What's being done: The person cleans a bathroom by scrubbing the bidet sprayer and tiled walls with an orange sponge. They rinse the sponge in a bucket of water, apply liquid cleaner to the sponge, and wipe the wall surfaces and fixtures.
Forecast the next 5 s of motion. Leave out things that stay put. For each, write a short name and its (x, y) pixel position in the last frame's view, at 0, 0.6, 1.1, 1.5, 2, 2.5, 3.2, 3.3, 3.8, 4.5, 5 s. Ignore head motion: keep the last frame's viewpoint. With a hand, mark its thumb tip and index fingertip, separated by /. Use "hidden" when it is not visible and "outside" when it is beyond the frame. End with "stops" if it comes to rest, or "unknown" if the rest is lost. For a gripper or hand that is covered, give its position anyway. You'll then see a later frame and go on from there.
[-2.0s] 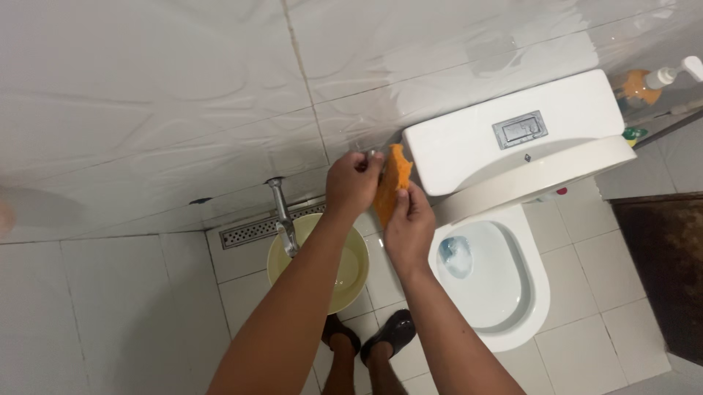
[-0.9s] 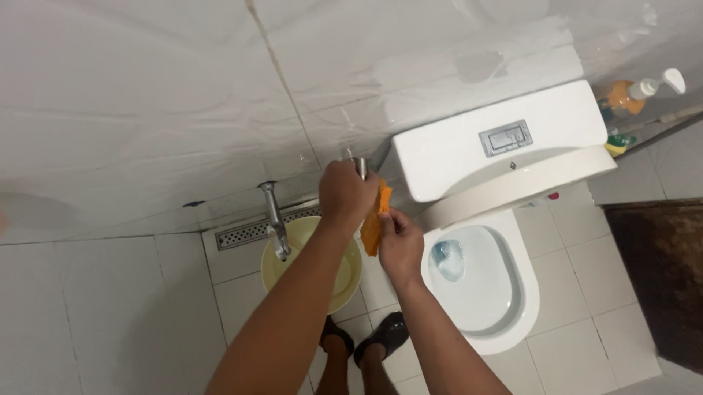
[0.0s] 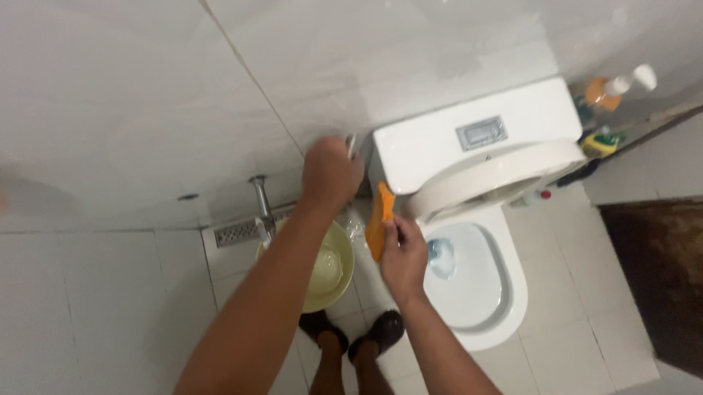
orange sponge: (380, 219) (362, 241) (372, 265) (406, 277) (384, 256) (376, 248) (403, 219) (409, 229) (382, 219) (400, 240) (408, 248)
metal bidet sprayer: (349, 149) (368, 271) (368, 299) (368, 288) (375, 277) (379, 279) (392, 236) (396, 240) (392, 232) (391, 241) (404, 237)
left hand: (357, 155)/(345, 156) (368, 290)/(370, 258) (368, 312)/(377, 287) (381, 302)/(380, 288) (380, 288)/(379, 276) (383, 293)/(387, 273) (394, 255)/(385, 227) (397, 257)/(392, 237) (392, 255)/(398, 249) (386, 262)/(396, 236) (392, 265)/(398, 252)
right hand: (387, 221)/(386, 214) (381, 243)/(370, 237) (387, 265)/(378, 256) (428, 274)/(418, 262) (398, 265)/(385, 256) (399, 258)/(392, 251) (402, 242)/(405, 224) (405, 241)/(410, 223) (388, 240)/(395, 228) (409, 264)/(394, 229) (409, 249)/(415, 231)

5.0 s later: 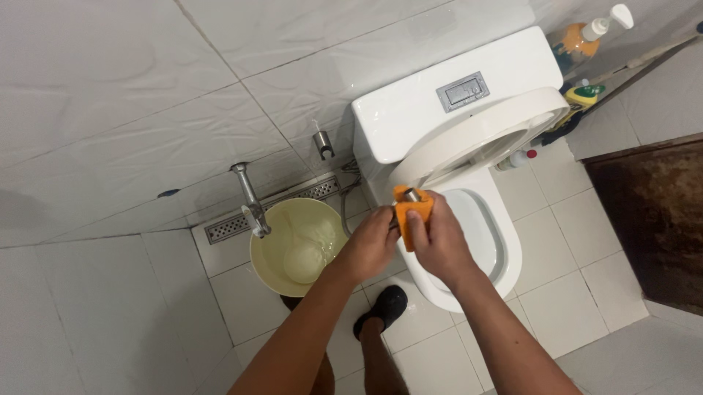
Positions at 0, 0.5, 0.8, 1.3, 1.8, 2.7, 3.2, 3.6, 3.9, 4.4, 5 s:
orange sponge: (412, 213) (405, 214) (377, 184) (369, 195) (361, 207) (358, 210) (375, 222) (373, 215) (371, 215) (384, 217) (404, 218)
metal bidet sprayer: (406, 203) (372, 196) (374, 192) (359, 193) (353, 201) (348, 202) (359, 209) (362, 209) (361, 206) (378, 198) (400, 192)
left hand: (397, 231)/(402, 219) (389, 204)/(387, 206) (387, 199)/(380, 195) (365, 195)/(352, 201) (354, 194)/(348, 203) (346, 189)/(344, 199) (357, 195)/(347, 206) (360, 193)/(351, 204) (362, 197)/(353, 206) (388, 189)/(374, 193) (409, 192)/(394, 193)
right hand: (413, 213)/(417, 197) (413, 215)/(404, 199) (375, 204)/(375, 187) (353, 216)/(354, 209) (348, 222)/(354, 199) (351, 221)/(360, 198) (377, 238)/(370, 215) (375, 239)/(370, 208) (371, 232)/(367, 205) (380, 224)/(376, 208) (398, 224)/(402, 196)

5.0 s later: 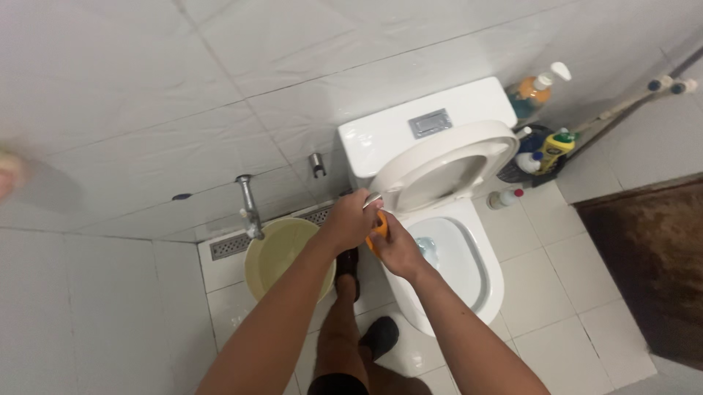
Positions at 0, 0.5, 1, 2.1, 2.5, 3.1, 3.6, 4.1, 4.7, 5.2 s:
orange sponge: (378, 228) (412, 233) (401, 218) (345, 243) (329, 250) (328, 261) (331, 260) (325, 258) (325, 260) (342, 255)
metal bidet sprayer: (373, 205) (409, 208) (397, 210) (331, 228) (319, 235) (313, 232) (313, 228) (319, 231) (306, 237) (307, 239)
left hand: (378, 202)/(368, 205) (419, 207)/(410, 209) (405, 211)/(398, 211) (337, 237)/(338, 228) (325, 242)/(328, 238) (322, 241)/(324, 237) (318, 234)/(323, 231) (323, 239)/(325, 243) (319, 227)/(314, 233) (309, 220)/(304, 225)
right hand: (372, 232)/(377, 210) (411, 228)/(412, 213) (408, 220)/(408, 204) (356, 241)/(360, 222) (324, 256)/(329, 237) (328, 261)/(330, 251) (333, 257)/(337, 242) (323, 253)/(325, 245) (324, 248)/(321, 251) (352, 255)/(350, 237)

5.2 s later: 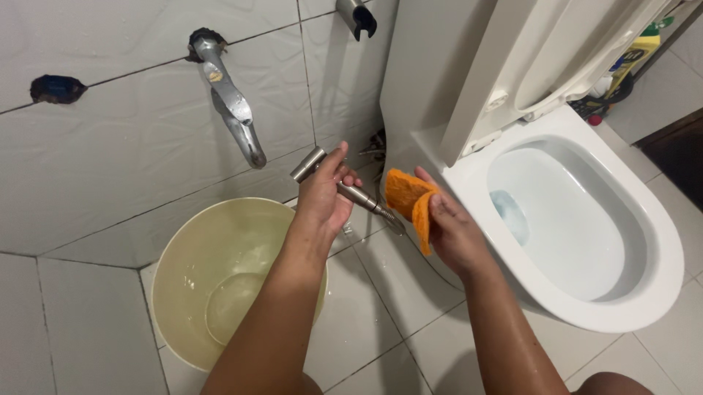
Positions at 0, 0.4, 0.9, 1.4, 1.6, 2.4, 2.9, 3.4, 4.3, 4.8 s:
orange sponge: (411, 204) (423, 205) (416, 205) (380, 224) (376, 219) (415, 208) (376, 225) (377, 204) (382, 211) (408, 236)
metal bidet sprayer: (342, 187) (346, 190) (352, 191) (349, 185) (350, 183) (349, 188) (350, 193) (345, 192) (351, 198) (369, 196)
left hand: (344, 146)/(335, 161) (349, 147)/(338, 165) (358, 149)/(345, 169) (367, 157)/(357, 174) (368, 153)/(360, 172) (346, 145)/(343, 164) (359, 153)/(352, 175) (350, 155)/(351, 175) (351, 161)/(354, 183) (373, 151)/(369, 174)
right hand: (435, 193)/(417, 174) (452, 197)/(426, 186) (446, 193)/(418, 183) (378, 211)/(368, 210) (379, 210)/(375, 202) (434, 201)/(416, 196) (378, 219)/(379, 210) (370, 213)/(378, 200) (371, 222)/(381, 205) (406, 210)/(395, 222)

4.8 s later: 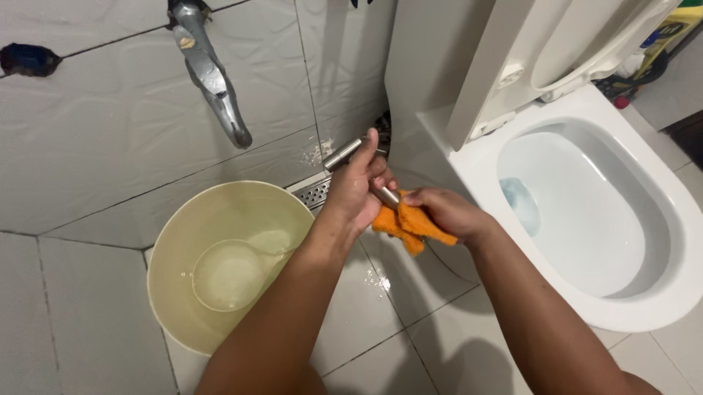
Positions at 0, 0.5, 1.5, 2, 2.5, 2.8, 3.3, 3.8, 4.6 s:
orange sponge: (410, 223) (434, 209) (385, 208) (409, 186) (379, 182) (385, 199) (390, 201) (402, 193) (403, 150)
metal bidet sprayer: (368, 179) (364, 179) (355, 177) (348, 172) (346, 169) (355, 157) (377, 149) (351, 138) (391, 147)
left hand: (373, 130)/(369, 155) (355, 124)/(356, 148) (342, 126)/(349, 154) (324, 123)/(337, 147) (336, 124)/(345, 157) (368, 133)/(373, 153) (381, 148)/(391, 150) (359, 143)/(371, 155) (389, 151)/(392, 186)
right hand: (409, 195)/(397, 207) (458, 188)/(429, 189) (382, 206)/(387, 187) (412, 194)/(418, 170) (376, 195)/(378, 171) (384, 192)/(385, 178) (390, 192)/(386, 178) (416, 189)/(407, 174) (399, 149)/(409, 154)

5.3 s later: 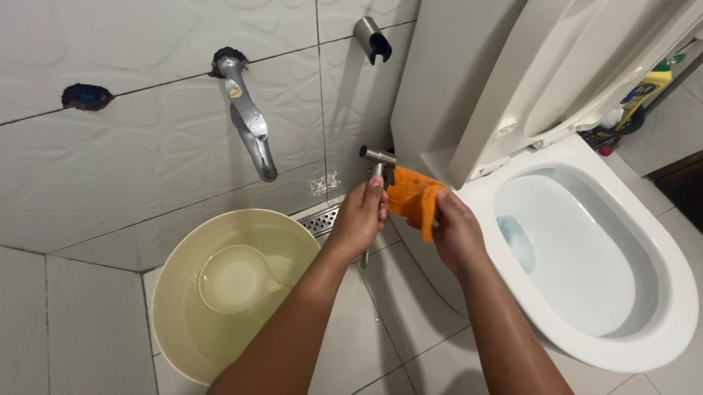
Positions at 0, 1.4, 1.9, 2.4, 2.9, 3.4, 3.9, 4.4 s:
orange sponge: (415, 199) (425, 221) (430, 215) (423, 222) (371, 305) (343, 323) (376, 281) (368, 264)
metal bidet sprayer: (377, 174) outside outside outside outside outside hidden hidden
cream plastic water dipper: (234, 279) (234, 279) (234, 279) (234, 279) (234, 279) (243, 257) (253, 229) (378, 244)
left hand: (378, 177)/(386, 203) outside outside (383, 222)/(357, 219) (346, 304)/(354, 306) (343, 313)/(352, 320) (356, 283)/(359, 283) (349, 261)/(347, 259)
right hand: (445, 191)/(422, 186) (465, 208)/(432, 199) (480, 198)/(438, 198) (464, 195)/(418, 203) (284, 243)/(288, 238) (278, 268)/(287, 281) (321, 236)/(342, 255) (416, 262)/(439, 287)

